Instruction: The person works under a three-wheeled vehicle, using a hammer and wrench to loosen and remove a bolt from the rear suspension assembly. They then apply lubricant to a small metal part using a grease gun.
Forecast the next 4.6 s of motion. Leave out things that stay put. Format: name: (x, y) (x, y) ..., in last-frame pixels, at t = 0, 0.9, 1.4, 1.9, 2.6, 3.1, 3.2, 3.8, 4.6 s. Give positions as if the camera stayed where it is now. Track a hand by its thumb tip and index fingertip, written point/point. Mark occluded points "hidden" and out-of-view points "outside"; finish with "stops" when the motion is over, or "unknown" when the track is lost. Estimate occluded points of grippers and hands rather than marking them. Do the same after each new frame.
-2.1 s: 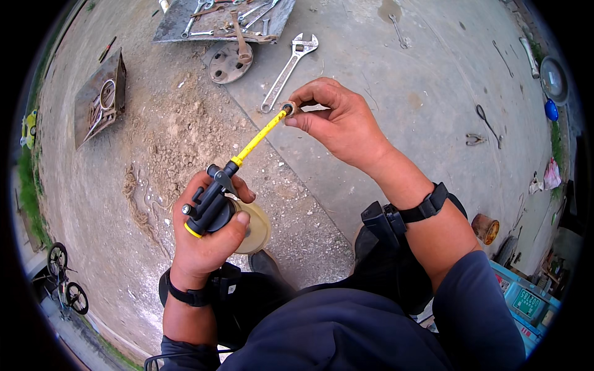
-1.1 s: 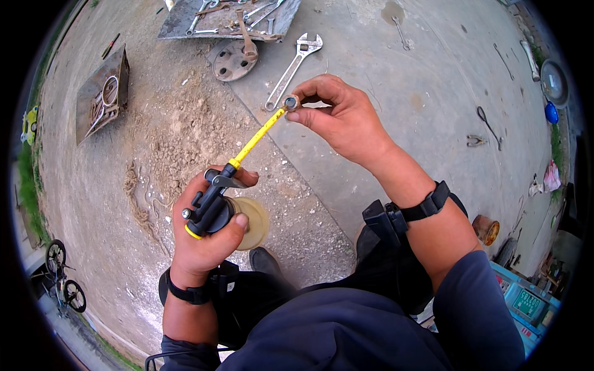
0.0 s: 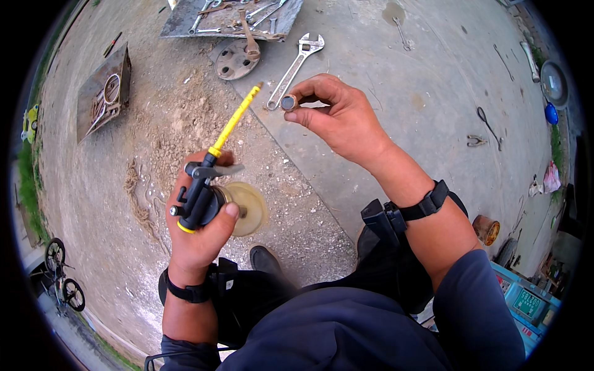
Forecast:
grease gun with yellow nozzle: (210, 189) (241, 158) (249, 163) (245, 160) stops
small round metal part: (289, 102) (296, 97) (293, 101) (279, 123) (277, 141) stops
left hand: (232, 206)/(216, 159) (248, 162)/(230, 155) (253, 170)/(229, 158) (257, 160)/(228, 131) (284, 157)/(262, 134) (281, 158)/(262, 135) (281, 158)/(263, 135) (285, 160)/(268, 133) (283, 159)/(273, 131)
right hand: (290, 116)/(289, 99) (295, 116)/(295, 94) (291, 119)/(290, 99) (282, 138)/(277, 122) (285, 153)/(277, 134) stops

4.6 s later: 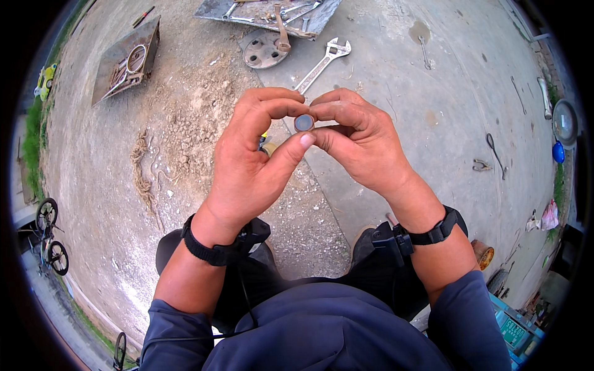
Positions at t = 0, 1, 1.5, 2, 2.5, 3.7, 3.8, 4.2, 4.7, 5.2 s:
right hand: (309, 136)/(306, 118) (307, 136)/(305, 113) (306, 136)/(307, 119) (308, 139)/(301, 122) (296, 140)/(302, 118) unknown

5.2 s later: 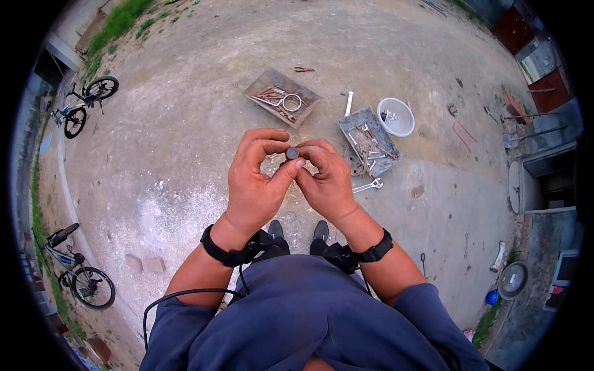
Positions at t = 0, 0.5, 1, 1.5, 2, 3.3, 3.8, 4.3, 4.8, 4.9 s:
small round metal part: (292, 153) (281, 150) (283, 147) (279, 142) (278, 139) (280, 133) (278, 131) (273, 136) stops
left hand: (296, 162)/(286, 149) (282, 158)/(279, 141) (285, 157)/(287, 138) (285, 150)/(283, 133) (282, 149)/(280, 132) (281, 143)/(281, 125) (282, 141)/(277, 127) (273, 150)/(279, 127) (277, 147)/(272, 132) (275, 149)/(272, 134)
right hand: (294, 166)/(297, 157) (285, 163)/(286, 152) (288, 162)/(288, 151) (283, 158)/(297, 152) (284, 155)/(294, 147) (284, 149)/(291, 140) (286, 145)/(291, 135) (278, 154)/(281, 146) stops

